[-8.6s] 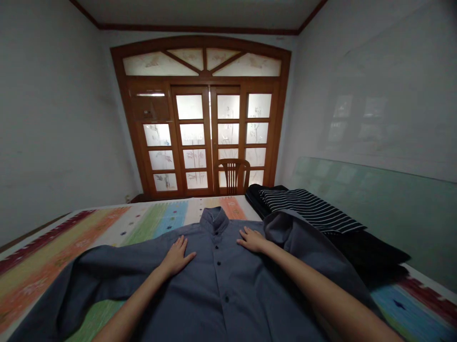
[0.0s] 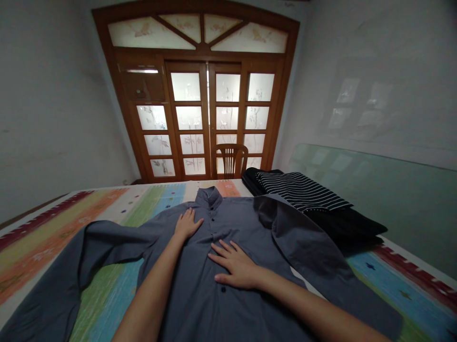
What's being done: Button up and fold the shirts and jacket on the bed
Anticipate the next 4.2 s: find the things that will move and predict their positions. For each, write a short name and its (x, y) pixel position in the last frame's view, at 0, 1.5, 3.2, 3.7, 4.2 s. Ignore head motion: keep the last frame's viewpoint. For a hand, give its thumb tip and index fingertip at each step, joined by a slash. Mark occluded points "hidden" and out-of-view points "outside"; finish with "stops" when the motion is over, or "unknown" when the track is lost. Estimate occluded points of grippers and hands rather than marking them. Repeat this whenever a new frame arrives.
blue-gray button-up shirt: (220, 271) (213, 254) (211, 266) stops
right hand: (215, 283)/(209, 256) (201, 218)/(204, 209) unknown

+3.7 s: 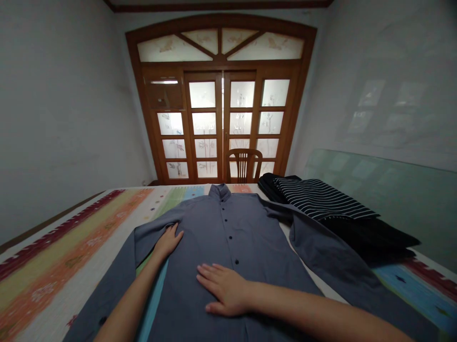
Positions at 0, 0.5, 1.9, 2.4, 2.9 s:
blue-gray button-up shirt: (232, 263) (235, 261) (236, 257) stops
left hand: (182, 231)/(177, 223) (182, 231)/(177, 223) (233, 226)/(226, 216) (232, 227)/(226, 217) unknown
right hand: (207, 308)/(197, 274) (230, 340)/(210, 321) (256, 216)/(256, 209) (289, 249)/(284, 238) (299, 288)/(293, 265)

